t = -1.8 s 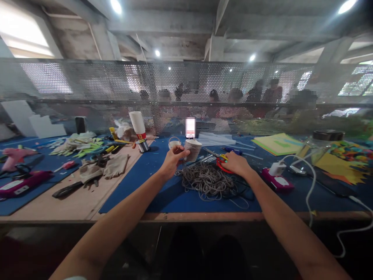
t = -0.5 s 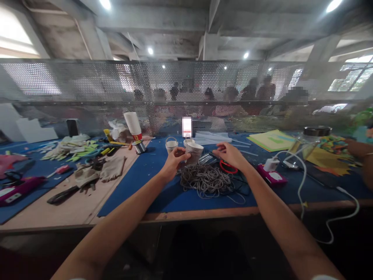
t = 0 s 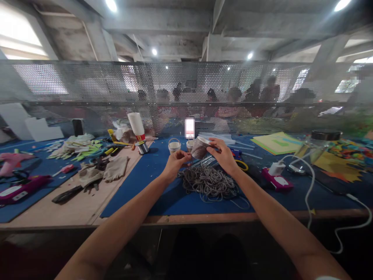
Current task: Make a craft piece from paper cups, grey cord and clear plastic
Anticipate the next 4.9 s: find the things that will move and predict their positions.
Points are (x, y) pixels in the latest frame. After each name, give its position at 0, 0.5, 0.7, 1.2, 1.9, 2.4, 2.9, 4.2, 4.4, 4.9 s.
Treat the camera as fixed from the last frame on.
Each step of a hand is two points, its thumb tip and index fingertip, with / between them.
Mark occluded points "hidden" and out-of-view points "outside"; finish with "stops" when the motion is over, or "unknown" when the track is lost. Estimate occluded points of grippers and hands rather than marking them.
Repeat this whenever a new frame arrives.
paper cup wrapped in grey cord: (200, 148) (206, 143) (201, 146) (197, 152) (196, 152) (199, 153) (199, 154) (202, 155) stops
left hand: (193, 156)/(187, 157) (197, 166)/(196, 169) (194, 162)/(193, 148) (199, 164)/(194, 150) (199, 161)/(193, 150) (200, 163)/(196, 151) (201, 164)/(197, 150) (198, 160)/(195, 148) stops
right hand: (208, 149)/(208, 146) (214, 147)/(214, 145) (211, 151)/(211, 148) (206, 154)/(205, 154) (208, 152)/(206, 153) (203, 158)/(209, 140) (202, 160)/(204, 142) (201, 157)/(205, 146) stops

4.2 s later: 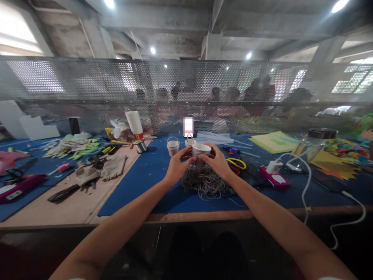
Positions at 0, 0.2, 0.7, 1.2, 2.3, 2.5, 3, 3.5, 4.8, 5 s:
paper cup wrapped in grey cord: (200, 153) (201, 153) (201, 154) (200, 152) (198, 153) (198, 153) (198, 155) (193, 154) (188, 152) (187, 153)
blue hot glue gun: (231, 150) (231, 150) (231, 150) (231, 150) (231, 150) (231, 150) (231, 150) (231, 150) (219, 131) (211, 139)
left hand: (197, 158)/(194, 146) (196, 157)/(193, 146) (196, 159)/(194, 146) (196, 157)/(189, 144) (200, 161)/(194, 153) (200, 161)/(195, 153) (196, 156)/(196, 153) (192, 151)/(193, 152) (189, 151)/(190, 149) (188, 150)/(190, 148)
right hand: (199, 155)/(204, 145) (199, 155)/(204, 145) (199, 156)/(204, 146) (203, 153)/(203, 143) (203, 154)/(201, 144) (204, 154)/(201, 144) (202, 156)/(198, 147) (233, 151)/(239, 150) (220, 142)/(221, 137) (211, 148)/(212, 149)

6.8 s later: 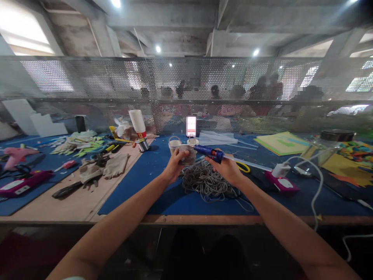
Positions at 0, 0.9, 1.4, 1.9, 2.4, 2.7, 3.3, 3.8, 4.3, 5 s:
paper cup wrapped in grey cord: (187, 155) (187, 155) (186, 158) (187, 159) (189, 160) (191, 160) (191, 160) (192, 159) (195, 153) (199, 155)
blue hot glue gun: (210, 153) (221, 142) (226, 139) (227, 139) (239, 145) (238, 147) (234, 151) (235, 156) stops
left hand: (189, 151)/(189, 149) (186, 150)/(191, 148) (185, 149)/(190, 152) (187, 151)/(191, 152) (187, 154)/(193, 153) (187, 153)/(193, 152) (187, 153)/(193, 152) (189, 154)/(193, 152) (195, 159)/(192, 148) (193, 156)/(193, 148)
right hand: (205, 159)/(208, 157) (215, 147)/(218, 155) (221, 143)/(224, 152) (223, 142)/(225, 150) (233, 147)/(236, 148) (235, 149)/(237, 151) (234, 151)/(239, 155) (235, 147)/(239, 148) (196, 157)/(198, 146) (201, 155)/(201, 145)

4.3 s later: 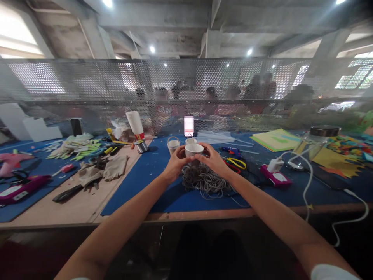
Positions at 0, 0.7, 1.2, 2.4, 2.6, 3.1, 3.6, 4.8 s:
paper cup wrapped in grey cord: (194, 152) (198, 154) (199, 154) (200, 158) (200, 156) (199, 152) stops
left hand: (194, 157)/(191, 147) (193, 155)/(192, 148) (193, 156)/(192, 150) (193, 154)/(191, 153) (194, 155)/(192, 153) stops
right hand: (195, 156)/(197, 145) (200, 154)/(200, 144) (202, 157)/(199, 144) (203, 153)/(198, 147) (205, 150)/(199, 146) (201, 155)/(198, 148) (200, 157)/(198, 148) (204, 154)/(202, 141)

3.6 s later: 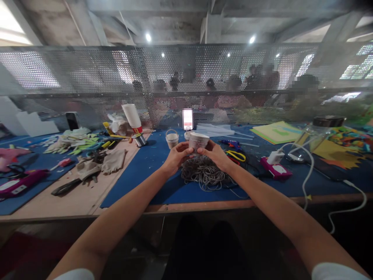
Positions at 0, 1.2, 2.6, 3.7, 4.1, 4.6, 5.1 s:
paper cup wrapped in grey cord: (198, 144) (199, 143) (205, 138) (202, 142) (201, 142) (196, 142) (196, 142)
left hand: (193, 149)/(191, 145) (196, 152)/(192, 145) (185, 145)/(185, 147) (191, 148)/(191, 145) (191, 145)/(191, 144) (189, 146)/(193, 145) (192, 148)/(192, 146)
right hand: (198, 150)/(197, 140) (202, 146)/(200, 134) (211, 138)/(206, 135) (206, 143)/(203, 132) (202, 145)/(203, 131) (204, 143)/(205, 131) (199, 150)/(196, 149)

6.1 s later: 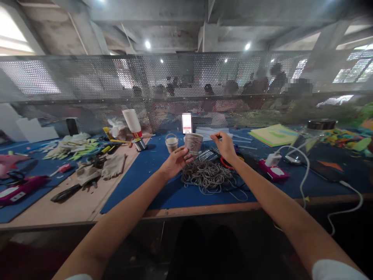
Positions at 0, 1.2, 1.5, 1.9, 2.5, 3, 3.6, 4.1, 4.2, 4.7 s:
paper cup wrapped in grey cord: (193, 145) (196, 145) (202, 140) (208, 137) (199, 142) (210, 134) (192, 145) (184, 140) (183, 140) (178, 140)
left hand: (188, 150)/(188, 148) (192, 153)/(190, 146) (194, 155)/(193, 152) (194, 156)/(193, 152) (196, 156)/(193, 157) (188, 150)/(187, 149) (192, 150)/(192, 146) (183, 143)/(185, 142) (182, 143)/(185, 142) (178, 141)/(180, 142)
right hand: (211, 134)/(213, 138) (200, 146)/(197, 135) (210, 134)/(202, 134) (217, 129)/(206, 130) (207, 134)/(200, 136) (217, 129)/(211, 129) (201, 138)/(195, 141) (192, 155)/(192, 154) (193, 154)/(194, 153) (210, 138)/(209, 137)

